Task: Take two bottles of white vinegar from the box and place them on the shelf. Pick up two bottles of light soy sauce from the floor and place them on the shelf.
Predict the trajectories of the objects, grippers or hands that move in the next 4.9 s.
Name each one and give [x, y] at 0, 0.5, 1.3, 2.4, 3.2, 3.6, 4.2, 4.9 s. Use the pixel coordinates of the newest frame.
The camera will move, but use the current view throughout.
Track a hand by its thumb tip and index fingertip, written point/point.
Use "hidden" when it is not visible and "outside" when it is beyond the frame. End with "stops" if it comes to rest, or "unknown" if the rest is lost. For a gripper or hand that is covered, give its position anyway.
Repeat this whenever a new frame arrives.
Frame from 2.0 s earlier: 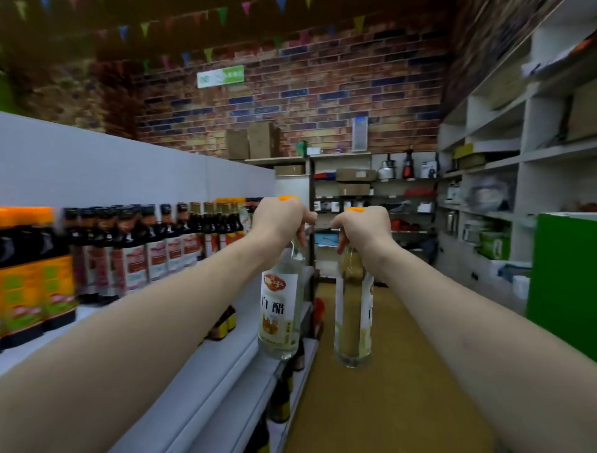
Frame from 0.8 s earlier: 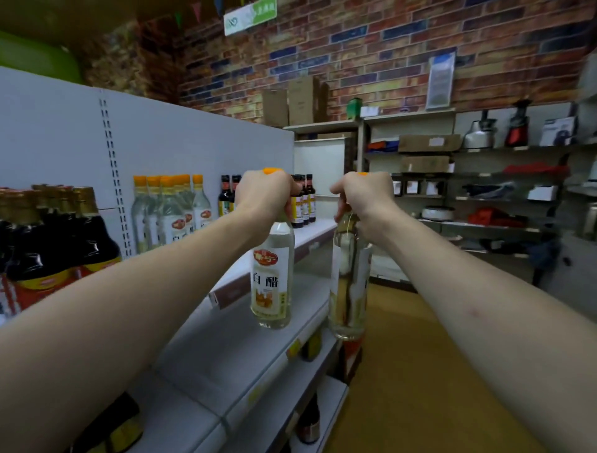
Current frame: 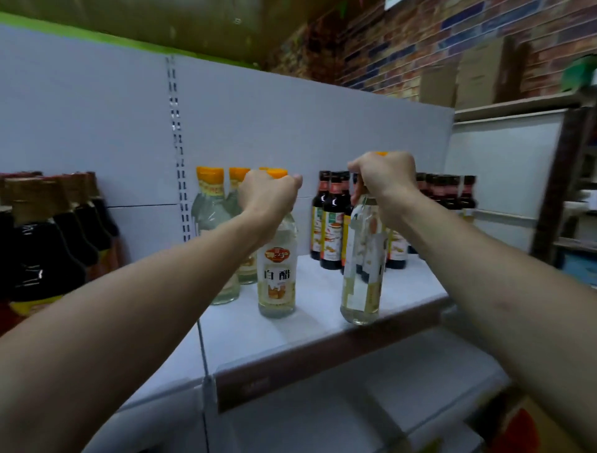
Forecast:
white vinegar bottle with orange cap: [277, 254] [272, 248] [261, 247] [259, 241] [278, 233] hidden hidden hidden
white vinegar bottle with orange cap: [365, 250] [331, 245] [303, 240] [294, 234] [311, 229] hidden hidden hidden
left hand: [298, 174]/[285, 193] [282, 172]/[275, 189] [261, 183]/[251, 170] [258, 183]/[245, 170] outside unknown
right hand: [348, 172]/[356, 170] [300, 166]/[312, 189] [284, 170]/[291, 172] [276, 170]/[283, 161] [33, 228]/[46, 157] unknown

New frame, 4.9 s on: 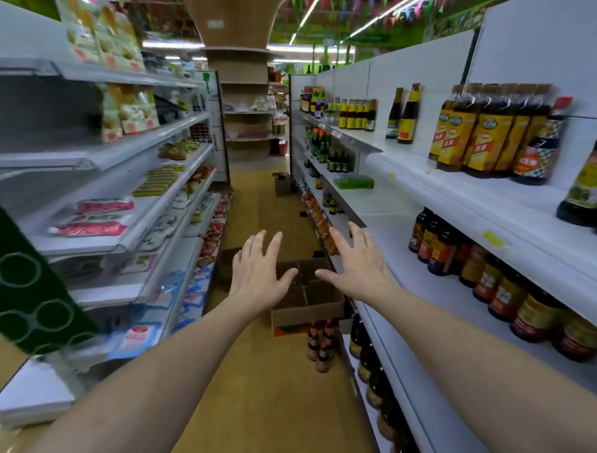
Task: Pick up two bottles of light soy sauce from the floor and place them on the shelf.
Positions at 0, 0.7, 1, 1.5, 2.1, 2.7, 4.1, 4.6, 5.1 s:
light soy sauce bottle with red cap: [322, 359] [322, 359] [322, 359] [322, 359] [322, 359] [325, 361] [315, 291] [315, 190] [345, 129]
left hand: [295, 265]/[277, 229] [300, 223]/[292, 205] [305, 235]/[297, 221] [315, 268]/[310, 260] [304, 330]/[301, 319] [311, 354]/[304, 347] [312, 267]/[315, 274] [311, 175]/[318, 182] [341, 118]/[348, 124]
right hand: [315, 268]/[333, 224] [309, 226]/[323, 207] [314, 234]/[326, 223] [320, 269]/[333, 266] [319, 334]/[335, 336] [316, 349]/[326, 347] [311, 269]/[316, 276] [310, 165]/[315, 175] [335, 90]/[339, 105]

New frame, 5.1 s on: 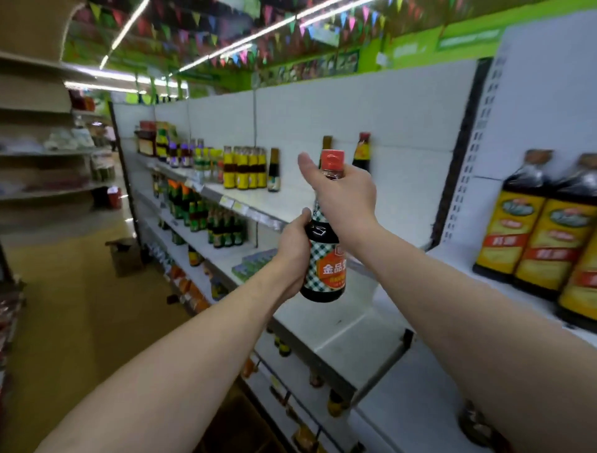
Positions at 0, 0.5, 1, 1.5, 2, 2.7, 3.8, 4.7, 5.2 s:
light soy sauce bottle with red cap: [326, 241] [587, 241] outside outside outside outside outside outside hidden
left hand: [310, 213]/[337, 230] [546, 212]/[586, 232] outside outside outside outside outside [591, 158]/outside [314, 239]/[304, 200]
right hand: [301, 151]/[320, 189] [579, 115]/[569, 151] outside outside outside outside outside [590, 164]/outside [326, 232]/[329, 181]

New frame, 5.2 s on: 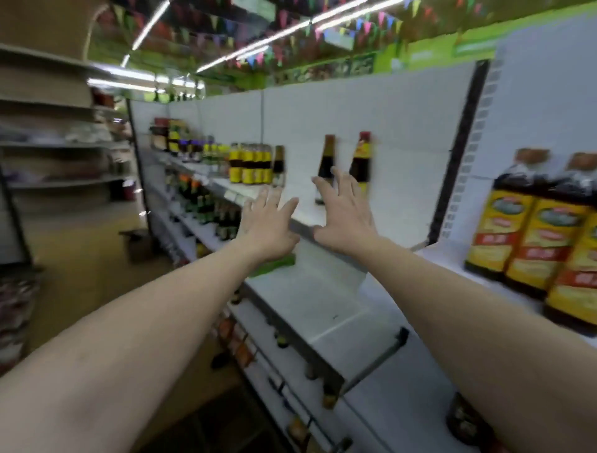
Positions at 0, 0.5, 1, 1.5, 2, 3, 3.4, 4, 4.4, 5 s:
light soy sauce bottle with red cap: hidden outside outside outside outside outside outside [173, 407] [210, 276] [440, 219]
light soy sauce bottle with red cap: hidden outside outside outside outside outside outside [242, 393] [283, 271] [559, 215]
left hand: [301, 232]/[294, 195] [232, 417]/[231, 380] outside outside outside outside outside [208, 356]/[194, 374] [242, 214]/[228, 234] [502, 149]/[477, 156]
right hand: [311, 225]/[316, 176] [250, 411]/[258, 368] outside outside outside outside outside [239, 352]/[253, 369] [269, 206]/[285, 234] [553, 90]/[570, 132]

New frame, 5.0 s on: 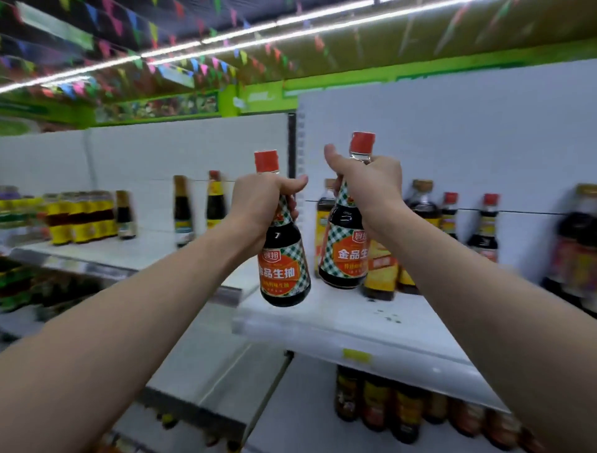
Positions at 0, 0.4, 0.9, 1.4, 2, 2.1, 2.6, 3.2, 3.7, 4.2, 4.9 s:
light soy sauce bottle with red cap: [281, 245] [409, 251] [461, 273] [463, 271] [461, 271] [461, 271] [465, 265] [463, 255] stops
light soy sauce bottle with red cap: [348, 227] [490, 248] [539, 281] [535, 280] [532, 283] [530, 282] [515, 270] [503, 258] stops
left hand: [307, 186]/[292, 193] [445, 194]/[435, 209] [500, 219]/[481, 235] [504, 223]/[486, 236] [457, 308]/[484, 228] [457, 307]/[485, 234] [457, 292]/[482, 241] [449, 274]/[478, 235] [456, 264]/[474, 235] [442, 245]/[473, 199] [263, 249]/[249, 201]
right hand: [323, 146]/[339, 172] [464, 168]/[479, 196] [511, 207]/[523, 238] [504, 219]/[515, 239] [509, 326]/[542, 263] [509, 322]/[542, 264] [497, 308]/[527, 261] [484, 291]/[514, 255] [484, 291]/[514, 255] [488, 286]/[530, 227] [274, 257]/[288, 191]

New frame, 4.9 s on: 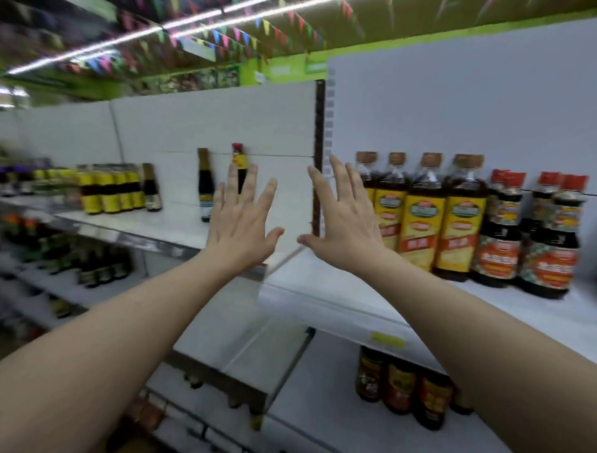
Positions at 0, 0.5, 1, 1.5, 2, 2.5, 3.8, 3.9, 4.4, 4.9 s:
light soy sauce bottle with red cap: hidden outside outside outside outside outside outside outside [76, 324] [221, 169]
light soy sauce bottle with red cap: hidden outside outside outside outside outside outside outside [181, 313] [309, 170]
left hand: [285, 225]/[272, 173] [138, 372]/[108, 327] outside outside outside outside outside outside [95, 276]/[67, 256] [239, 90]/[222, 69]
right hand: [297, 234]/[314, 162] [152, 377]/[153, 310] outside outside outside outside outside outside [176, 291]/[193, 273] [298, 104]/[331, 65]

